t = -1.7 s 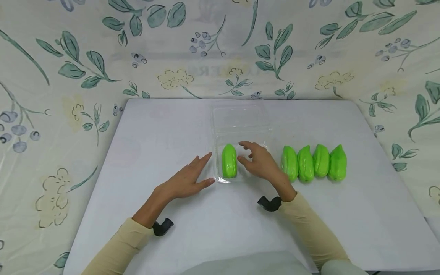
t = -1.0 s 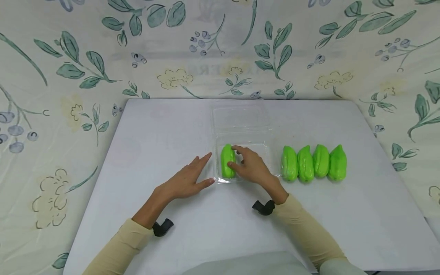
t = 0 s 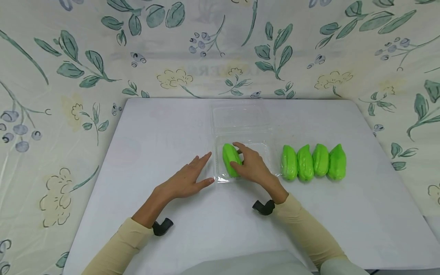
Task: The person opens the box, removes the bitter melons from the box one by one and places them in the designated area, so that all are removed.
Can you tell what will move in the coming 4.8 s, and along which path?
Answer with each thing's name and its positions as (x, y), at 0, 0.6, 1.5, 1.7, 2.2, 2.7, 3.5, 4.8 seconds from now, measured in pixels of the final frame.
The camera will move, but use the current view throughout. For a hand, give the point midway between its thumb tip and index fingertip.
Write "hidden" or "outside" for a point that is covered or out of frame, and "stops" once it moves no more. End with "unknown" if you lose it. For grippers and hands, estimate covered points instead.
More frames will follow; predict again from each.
green bitter melon: (231, 160) (238, 155) (251, 151) (255, 149) (262, 144) (268, 142) (280, 140) (306, 140)
right hand: (227, 153) (235, 149) (249, 144) (252, 143) (260, 138) (267, 136) (281, 134) (308, 132)

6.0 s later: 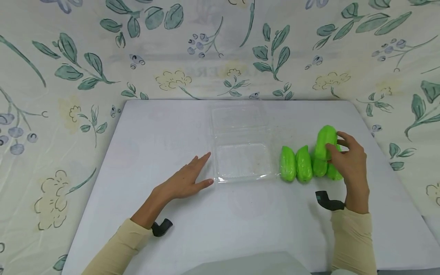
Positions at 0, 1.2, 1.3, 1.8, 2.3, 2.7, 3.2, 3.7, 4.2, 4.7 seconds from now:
green bitter melon: (326, 143) (345, 149) (346, 150) (352, 155) (353, 158) (353, 159) (359, 163) (360, 168) (357, 172) hidden
right hand: (330, 136) (351, 143) (352, 144) (358, 149) (359, 153) (360, 154) (366, 158) (369, 166) (364, 170) unknown

